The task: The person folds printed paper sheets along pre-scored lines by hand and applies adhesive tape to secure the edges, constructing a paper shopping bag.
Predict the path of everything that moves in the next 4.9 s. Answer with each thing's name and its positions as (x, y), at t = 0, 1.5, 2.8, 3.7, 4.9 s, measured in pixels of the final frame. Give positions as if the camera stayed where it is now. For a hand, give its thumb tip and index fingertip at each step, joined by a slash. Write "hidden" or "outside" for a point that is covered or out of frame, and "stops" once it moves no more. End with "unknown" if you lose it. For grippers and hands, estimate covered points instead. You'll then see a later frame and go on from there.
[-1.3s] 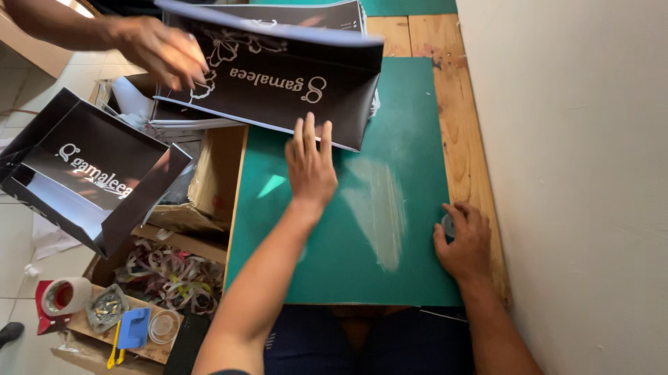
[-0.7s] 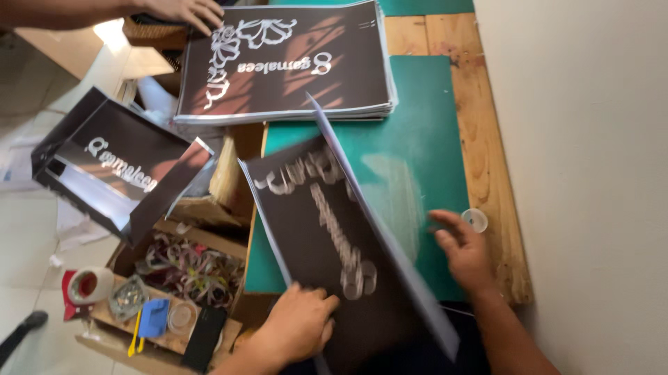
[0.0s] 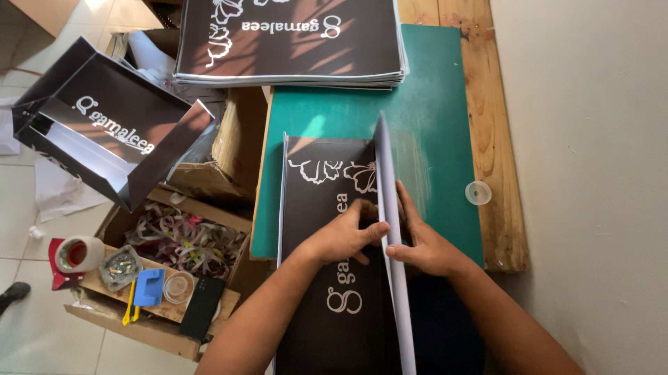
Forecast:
dark brown printed paper bag: (339, 255) (357, 250) (361, 243) (357, 251) (355, 251)
left hand: (385, 226)/(375, 209) (375, 169)/(375, 152) (375, 186)/(375, 153) (374, 193)/(373, 160) (363, 183)/(356, 152)
right hand: (390, 250)/(400, 181) (367, 193)/(365, 187) (402, 187)/(385, 164) (423, 165)/(417, 153) (369, 126)/(367, 127)

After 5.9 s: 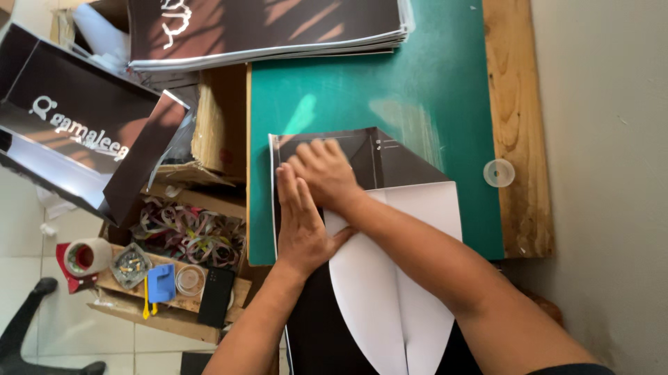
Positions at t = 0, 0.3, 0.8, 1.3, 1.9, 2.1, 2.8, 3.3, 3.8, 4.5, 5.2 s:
dark brown printed paper bag: (365, 252) (365, 253) (362, 253) (362, 253) (362, 252) (360, 256) (363, 261) (363, 263) (388, 232) (398, 238) (387, 245)
left hand: (357, 226)/(302, 175) (345, 215)/(336, 182) (342, 216)/(336, 185) (341, 218)/(336, 184) (342, 216)/(336, 183) (340, 216)/(334, 183) (332, 208)/(321, 179) (296, 361)/(294, 323) (385, 326)/(377, 307) (378, 345)/(368, 320) outside
right hand: (295, 168)/(301, 163) (377, 101)/(376, 106) (402, 123)/(393, 121) (355, 191)/(379, 132) (354, 199)/(375, 139) (350, 239)/(366, 177) (473, 278)/(481, 281) (450, 110)/(446, 106) (311, 169)/(336, 148) (349, 160)/(337, 134) (333, 172)/(343, 159)

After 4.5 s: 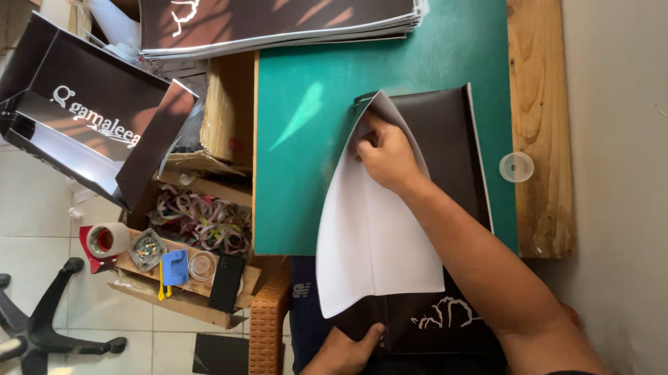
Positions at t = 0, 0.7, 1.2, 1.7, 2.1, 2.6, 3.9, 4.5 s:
dark brown printed paper bag: (407, 224) (395, 230) (392, 221) (395, 218) (394, 219) (395, 219) (400, 223) (394, 217)
left hand: (382, 329)/(374, 304) outside/(361, 364) (338, 146)/(360, 99) (355, 163)/(360, 116) (360, 159)/(358, 112) (361, 159)/(358, 114) (364, 160)/(363, 110) (361, 160)/(351, 99)
right hand: (361, 143)/(351, 118) (345, 156)/(355, 144) (348, 160)/(350, 151) (399, 149)/(374, 126) (396, 146)/(376, 128) (397, 146)/(375, 127) (383, 66)/(383, 88) (374, 112)/(381, 128)

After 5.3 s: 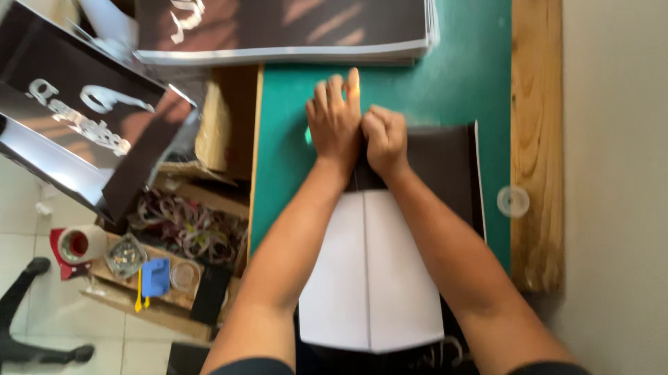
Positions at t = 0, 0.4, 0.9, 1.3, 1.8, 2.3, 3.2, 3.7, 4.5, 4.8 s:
dark brown printed paper bag: (394, 252) (395, 256) (391, 267) (388, 278) (368, 224) (373, 214) (367, 211) (369, 213) (381, 178) (385, 169)
small round clear plastic lid: (512, 201) (512, 201) (512, 201) (510, 214) (506, 230) (363, 127) (491, 184) (535, 208) stops
left hand: (348, 94)/(350, 70) (296, 165)/(297, 144) (317, 163)/(322, 139) (372, 232)/(360, 172) (346, 219)/(276, 177) (350, 212)/(281, 175) (352, 215)/(276, 175) (350, 212)/(270, 180) (317, 253)/(313, 231) (316, 225)/(314, 208)
right hand: (368, 116)/(370, 136) (378, 140)/(388, 155) (418, 184)/(421, 204) (485, 214)/(476, 208) (504, 254)/(502, 235) (366, 146)/(356, 123) (484, 200)/(486, 191) (485, 261)/(509, 237) (458, 250)/(450, 230) (448, 222)/(461, 213)

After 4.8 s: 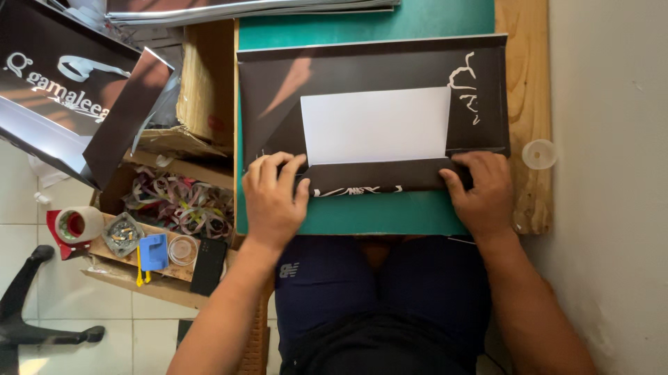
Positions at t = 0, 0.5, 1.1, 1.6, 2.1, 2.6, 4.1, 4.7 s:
dark brown printed paper bag: (374, 120) (371, 114) (371, 111) (366, 111) (370, 114) (373, 119) (374, 128) (349, 192)
left hand: (306, 182)/(303, 166) (375, 211)/(361, 163) (377, 206)/(357, 156) (377, 208)/(353, 157) (360, 199)/(312, 158) (383, 185)/(302, 158) (293, 202)/(265, 144) (382, 297)/(369, 285)
right hand: (443, 172)/(457, 161) (386, 203)/(401, 167) (380, 205)/(399, 162) (406, 203)/(437, 156) (416, 202)/(450, 158) (391, 185)/(451, 156) (480, 183)/(499, 149) (375, 318)/(389, 281)

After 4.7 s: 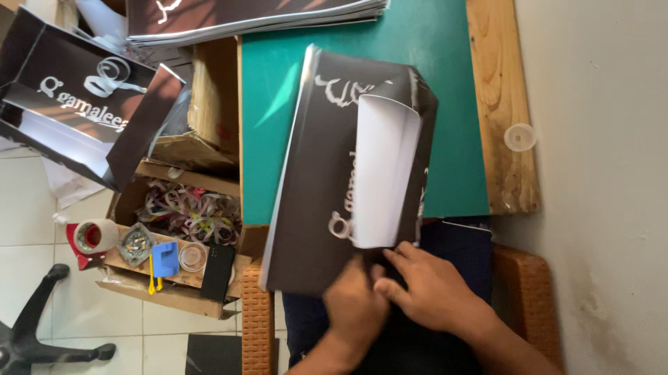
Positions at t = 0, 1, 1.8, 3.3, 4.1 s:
dark brown printed paper bag: (350, 172) (384, 196) (375, 174) (380, 185) (379, 197)
left hand: (383, 266)/(371, 257) (310, 199)/(308, 190) (376, 192)/(352, 147) (388, 167)/(337, 134) (302, 190)/(242, 161)
right hand: (377, 283)/(389, 253) (455, 182)/(452, 175) (390, 177)/(400, 144) (387, 171)/(428, 134) (472, 167)/(492, 134)

